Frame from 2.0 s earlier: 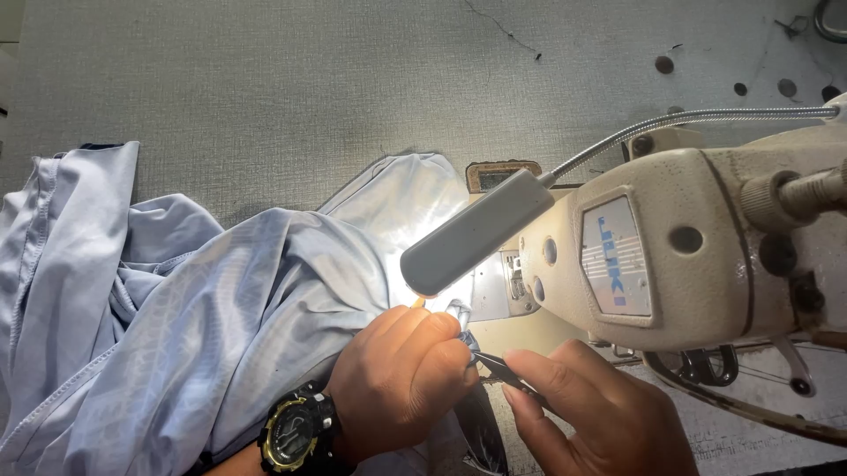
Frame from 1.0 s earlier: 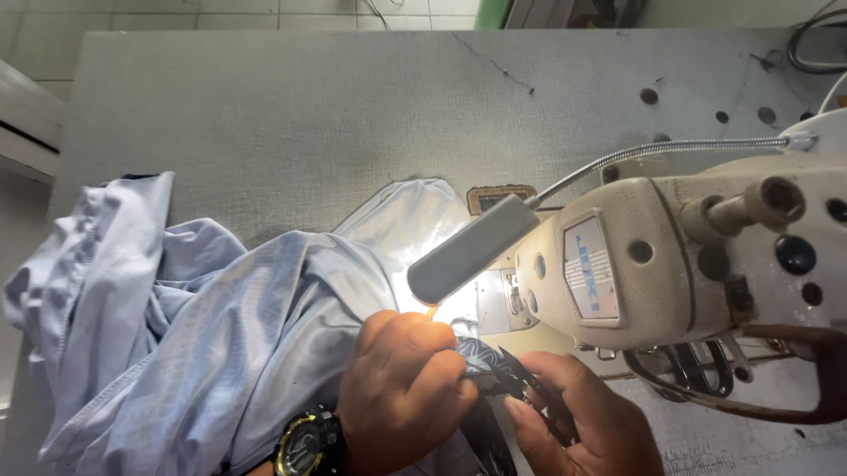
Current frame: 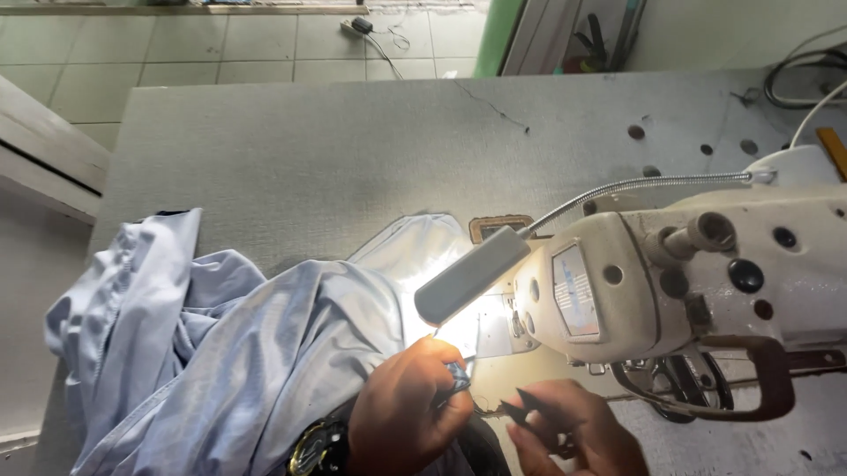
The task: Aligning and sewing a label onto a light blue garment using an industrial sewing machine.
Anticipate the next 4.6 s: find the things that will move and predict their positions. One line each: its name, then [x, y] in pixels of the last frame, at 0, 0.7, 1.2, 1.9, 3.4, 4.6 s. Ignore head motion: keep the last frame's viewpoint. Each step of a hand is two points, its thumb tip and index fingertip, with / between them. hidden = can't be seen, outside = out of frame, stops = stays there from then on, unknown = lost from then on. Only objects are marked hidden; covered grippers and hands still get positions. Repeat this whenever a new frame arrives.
thread snips: [540, 420] [519, 411] [517, 412] [513, 417] [520, 418] [523, 421]
left hand: [454, 384]/[440, 389] [460, 393]/[451, 398] [465, 398]/[451, 401] stops
right hand: [511, 423]/[527, 391] [507, 414]/[506, 383] [508, 417]/[507, 385] [502, 434]/[496, 393] [507, 430]/[507, 387] [504, 437]/[504, 391]

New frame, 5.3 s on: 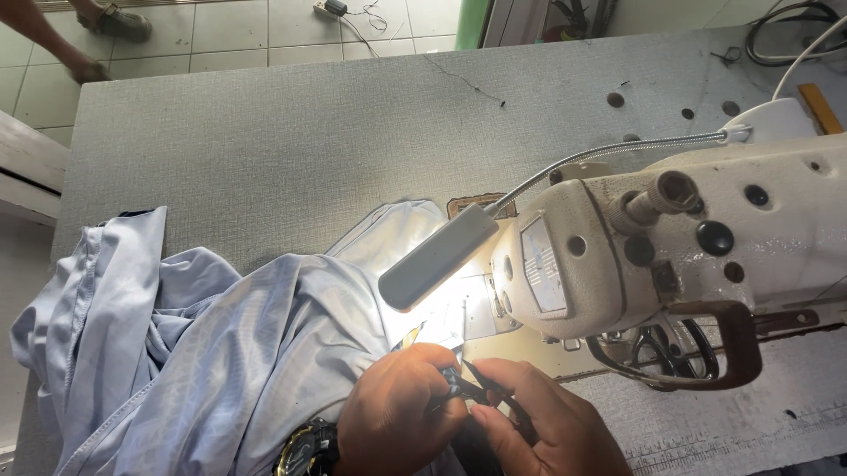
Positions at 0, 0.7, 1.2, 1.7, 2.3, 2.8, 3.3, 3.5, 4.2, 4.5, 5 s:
thread snips: [498, 398] [504, 406] [492, 395] [503, 406] [511, 405] [536, 369] [508, 373] [514, 376] [485, 369] stops
left hand: [450, 393]/[433, 395] [447, 391]/[430, 396] [445, 387]/[424, 394] [443, 390]/[426, 396] [439, 388]/[424, 394] [464, 385]/[454, 383] [459, 375]/[445, 381] [452, 369]/[441, 371] [449, 370]/[438, 372] [449, 372]/[441, 372] [450, 374]/[446, 372]
right hand: [479, 410]/[478, 372] [493, 414]/[491, 377] [478, 411]/[468, 373] [483, 421]/[484, 380] [483, 410]/[493, 368] [502, 366]/[496, 363] [472, 363]/[478, 372] [480, 378]/[493, 360] [483, 373]/[475, 342] stops

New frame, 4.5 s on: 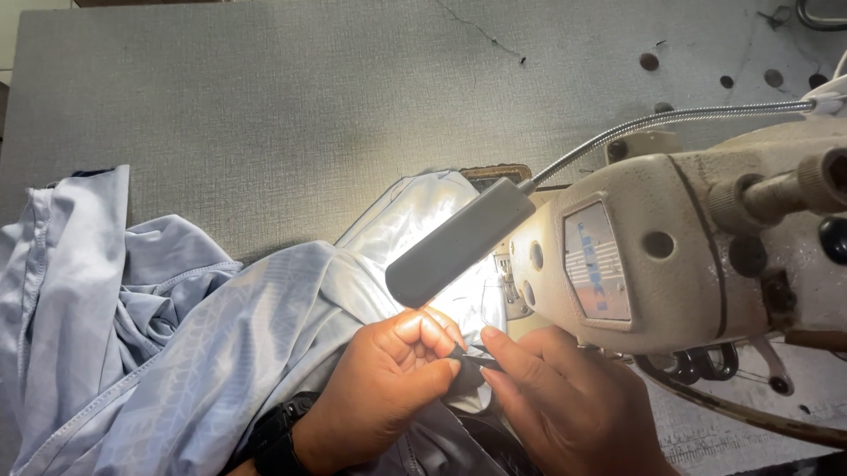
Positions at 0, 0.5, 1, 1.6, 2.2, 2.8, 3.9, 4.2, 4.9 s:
thread snips: [500, 368] [499, 368] [497, 368] [520, 370] [508, 376] stops
left hand: [456, 367]/[449, 367] [457, 368]/[453, 366] [458, 371]/[453, 366] [474, 367]/[449, 370] [459, 371]/[448, 368] stops

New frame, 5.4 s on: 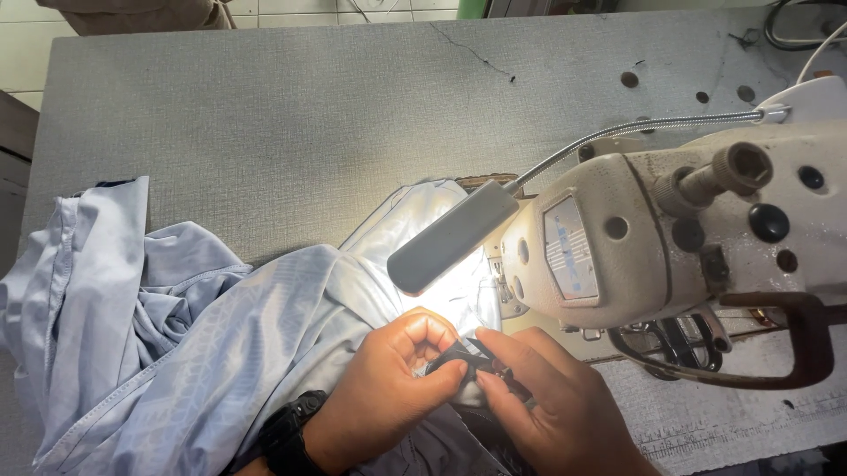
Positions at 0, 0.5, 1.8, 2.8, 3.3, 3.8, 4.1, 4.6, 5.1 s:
light blue garment with dark trim: [249, 336] [247, 339] [241, 346] [249, 356] [237, 357] [223, 341] [244, 356] [242, 370] [243, 351]
thread snips: [506, 376] [496, 362] [541, 349] [607, 349] stops
left hand: [461, 364]/[453, 360] [455, 361]/[453, 363] [453, 367]/[448, 364] [465, 384]/[464, 388] [449, 410]/[444, 414] [446, 379]/[434, 384] [459, 405]/[447, 408] [465, 412]/[455, 411] [462, 409]/[454, 414]
right hand: [491, 382]/[481, 340] [481, 379]/[469, 342] [529, 361]/[531, 331] [504, 379]/[508, 391] [480, 408]/[472, 419] unknown

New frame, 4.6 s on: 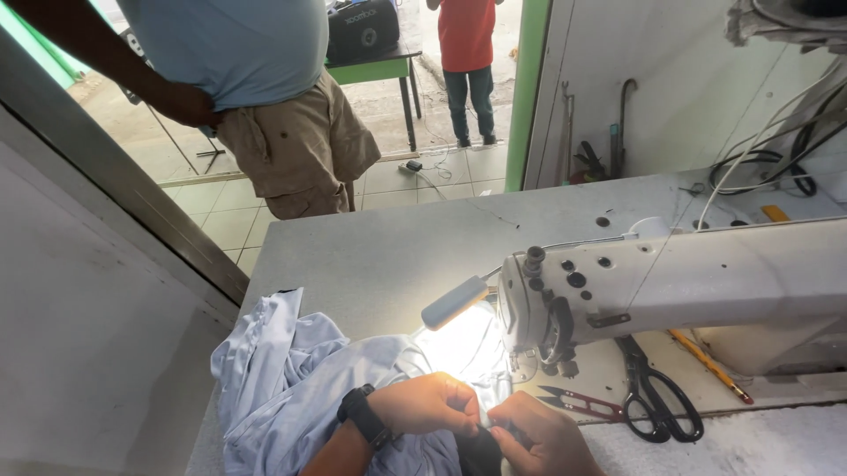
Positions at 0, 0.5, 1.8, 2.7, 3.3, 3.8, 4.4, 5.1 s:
light blue garment with dark trim: [347, 386] [349, 373] [363, 384] [366, 378] [364, 380] [364, 378] [365, 378] [361, 384]
left hand: [477, 431]/[471, 431] [475, 428]/[469, 430] [474, 409]/[469, 424] [470, 406]/[481, 414] [473, 409]/[483, 415] [479, 411]/[486, 421] [480, 409]/[482, 419] [475, 416]/[480, 422]
right hand: [499, 430]/[496, 429] [497, 432]/[495, 407] [516, 422]/[524, 429] [500, 401]/[517, 426] [498, 407]/[494, 417] [493, 416]/[497, 423] [502, 417]/[509, 428] [498, 417]/[497, 429]

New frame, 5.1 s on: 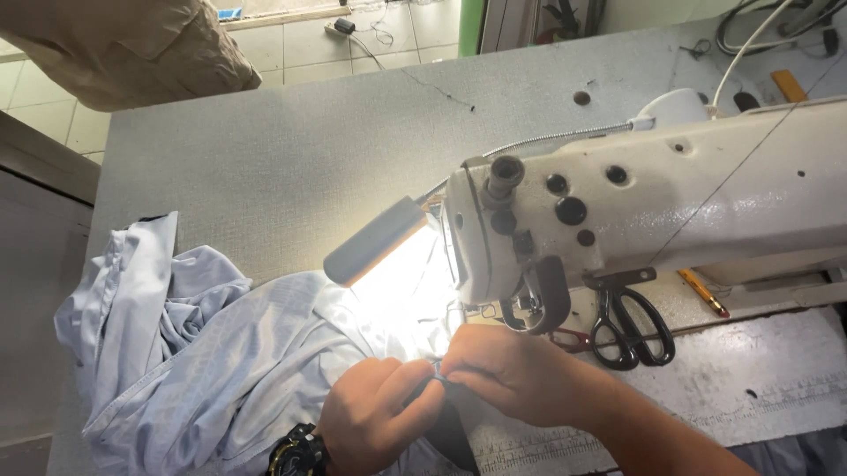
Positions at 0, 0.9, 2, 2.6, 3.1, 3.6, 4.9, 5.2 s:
light blue garment with dark trim: [255, 357] [244, 344] [258, 331] [247, 331] [248, 336] [244, 347] [259, 324] [260, 321]
left hand: [422, 379]/[429, 387] [429, 378]/[435, 373] [436, 341]/[420, 346] [441, 343]/[439, 347] [443, 348]/[425, 355] [436, 338]/[428, 354] [420, 332]/[411, 362] [422, 347]/[413, 375]
right hand: [452, 373]/[450, 383] [472, 363]/[450, 365] [466, 340]/[461, 339] [463, 333]/[464, 337] [462, 343]/[466, 346] [472, 325]/[468, 340] [483, 353]/[480, 349] [477, 355]/[462, 345]

